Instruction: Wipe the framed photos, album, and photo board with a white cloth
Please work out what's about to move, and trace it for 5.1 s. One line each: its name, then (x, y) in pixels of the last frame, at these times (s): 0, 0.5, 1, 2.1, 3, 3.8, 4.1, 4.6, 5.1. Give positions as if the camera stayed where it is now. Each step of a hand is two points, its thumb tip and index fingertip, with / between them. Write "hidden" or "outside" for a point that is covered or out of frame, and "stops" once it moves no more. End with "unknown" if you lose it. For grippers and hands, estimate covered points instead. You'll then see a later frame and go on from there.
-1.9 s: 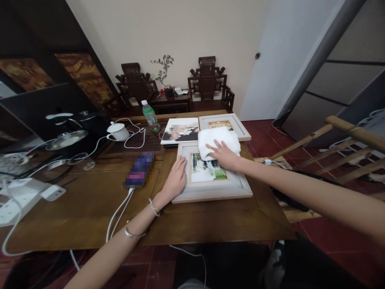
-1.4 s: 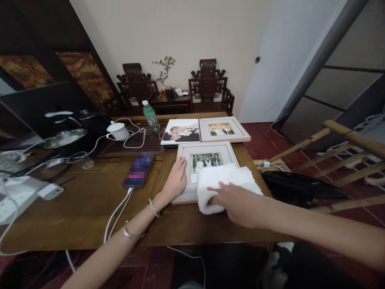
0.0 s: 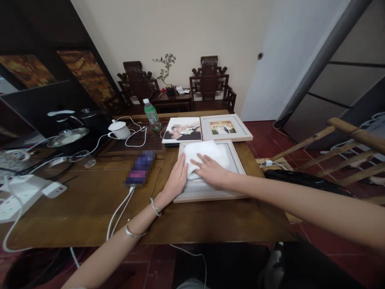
white folded cloth: (205, 159) (234, 141) (254, 177) (242, 178) (230, 138) (227, 176) (223, 142) (232, 173) (228, 166)
left hand: (187, 164)/(187, 154) (189, 170)/(189, 160) (188, 170)/(190, 159) (189, 169)/(190, 160) (190, 167)/(191, 161) stops
right hand: (202, 173)/(195, 172) (230, 151)/(223, 153) (254, 192)/(242, 196) (230, 197)/(225, 197) (232, 149)/(219, 148) (227, 192)/(211, 190) (225, 155)/(210, 152) (234, 193)/(216, 190) (228, 184)/(211, 178)

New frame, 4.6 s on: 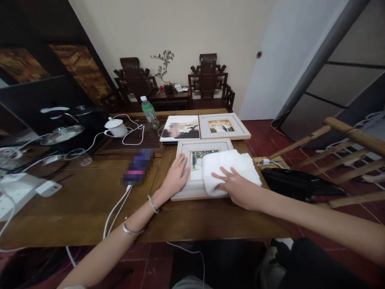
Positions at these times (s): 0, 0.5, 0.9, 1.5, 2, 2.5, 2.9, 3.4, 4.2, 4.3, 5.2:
white folded cloth: (230, 172) (226, 164) (220, 144) (217, 171) (214, 148) (206, 177) (201, 143) (195, 138) (252, 164) (257, 172) (201, 150)
left hand: (190, 168)/(190, 158) (189, 166)/(191, 158) (188, 166)/(189, 157) (188, 165)/(189, 157) (188, 165)/(189, 157) (184, 159)/(187, 152) (187, 161)/(185, 150) (186, 167)/(192, 158) (181, 169)/(190, 157) (182, 170)/(190, 156) (185, 159)/(185, 151)
right hand: (232, 191)/(213, 188) (226, 182)/(209, 177) (220, 158)/(206, 155) (217, 191)/(201, 186) (214, 161)/(201, 159) (206, 199)/(191, 195) (193, 158)/(189, 157) (190, 150)/(184, 148) (250, 182)/(238, 182) (254, 192)/(241, 193) (193, 165)/(188, 164)

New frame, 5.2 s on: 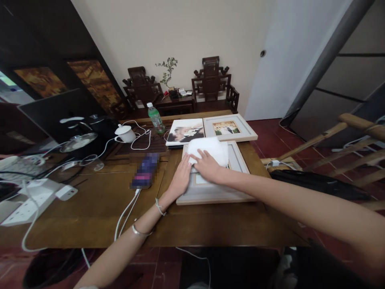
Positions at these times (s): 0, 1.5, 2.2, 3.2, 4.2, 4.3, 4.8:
white folded cloth: (207, 153) (226, 148) (226, 165) (224, 171) (212, 175) (209, 164) (227, 142)
left hand: (190, 163)/(191, 154) (193, 168)/(194, 160) (194, 168)/(195, 160) (191, 169)/(195, 160) (190, 163)/(191, 156) (190, 163)/(189, 155) (189, 171)/(192, 157)
right hand: (199, 168)/(194, 167) (232, 158)/(216, 161) (232, 184)/(209, 175) (229, 190)/(207, 184) (211, 197)/(199, 192) (205, 183)/(199, 180) (224, 153)/(218, 153)

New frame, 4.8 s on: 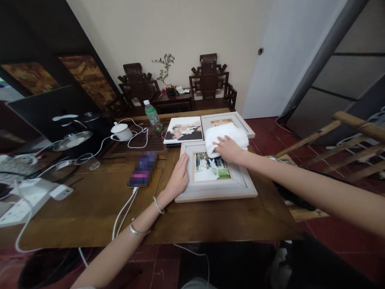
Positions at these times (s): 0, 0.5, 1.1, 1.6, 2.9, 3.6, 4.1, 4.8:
white folded cloth: (226, 140) (255, 170) (242, 145) (258, 177) (227, 167) (229, 174) (214, 148) (246, 172)
right hand: (222, 151)/(216, 151) (253, 186)/(243, 188) (241, 157)/(229, 158) (257, 195)/(238, 193) (227, 185)/(210, 179) (227, 193)/(211, 190) (214, 160)/(202, 159) (247, 189)/(233, 190)

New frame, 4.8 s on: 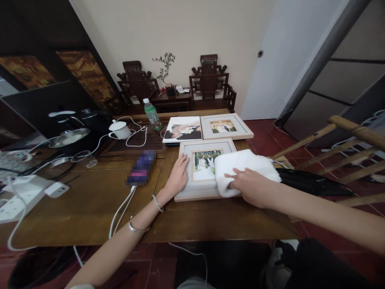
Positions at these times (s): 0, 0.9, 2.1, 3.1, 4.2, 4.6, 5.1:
white folded cloth: (244, 172) (241, 174) (204, 132) (247, 172) (236, 170) (230, 164) (227, 155)
right hand: (244, 188)/(230, 189) (235, 198)/(226, 194) (199, 144)/(190, 141) (251, 190)/(231, 189) (239, 189)/(221, 185) (234, 183)/(213, 177) (226, 171)/(212, 166)

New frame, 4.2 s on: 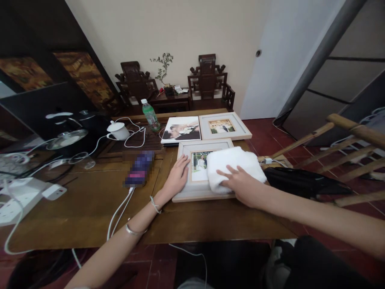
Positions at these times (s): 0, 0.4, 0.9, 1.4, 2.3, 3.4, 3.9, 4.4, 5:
white folded cloth: (235, 169) (229, 164) (226, 155) (225, 176) (228, 182) (215, 182) (206, 142) (246, 155) (202, 179)
left hand: (189, 167)/(192, 160) (188, 167)/(191, 158) (188, 168)/(191, 158) (187, 167)/(191, 159) (187, 167)/(191, 159) (188, 163)/(191, 157) (186, 162)/(187, 154) (189, 166)/(190, 158) (184, 161)/(187, 155)
right hand: (238, 189)/(220, 185) (233, 183)/(212, 178) (225, 171)/(211, 166) (228, 194)/(208, 188) (235, 201)/(208, 195) (216, 206)/(198, 201) (203, 156)/(196, 155) (244, 170)/(232, 170) (197, 202)/(190, 197)

